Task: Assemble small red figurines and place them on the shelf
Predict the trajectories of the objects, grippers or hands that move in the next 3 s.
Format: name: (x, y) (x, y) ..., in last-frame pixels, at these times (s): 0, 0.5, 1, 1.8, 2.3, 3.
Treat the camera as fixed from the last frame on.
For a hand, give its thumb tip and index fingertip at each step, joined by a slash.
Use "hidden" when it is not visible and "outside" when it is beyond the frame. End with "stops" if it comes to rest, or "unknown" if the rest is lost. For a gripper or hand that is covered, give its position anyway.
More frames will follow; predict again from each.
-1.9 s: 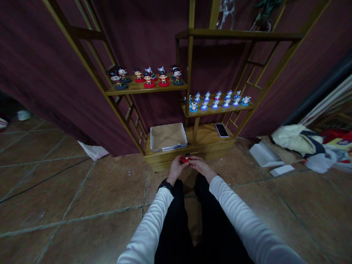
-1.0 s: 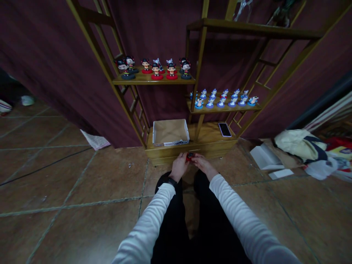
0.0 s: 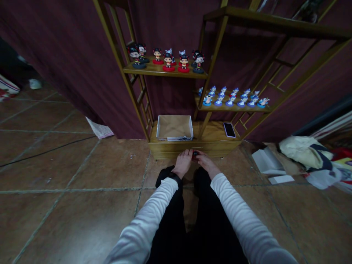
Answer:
small red figurine with black hair: (195, 154) (193, 154) (189, 152) (189, 153) (186, 150) (190, 159)
left hand: (189, 157)/(192, 152) (190, 158)/(192, 152) (192, 156)/(191, 153) (192, 158)/(192, 154) (192, 156)/(189, 151) (189, 164)/(188, 153)

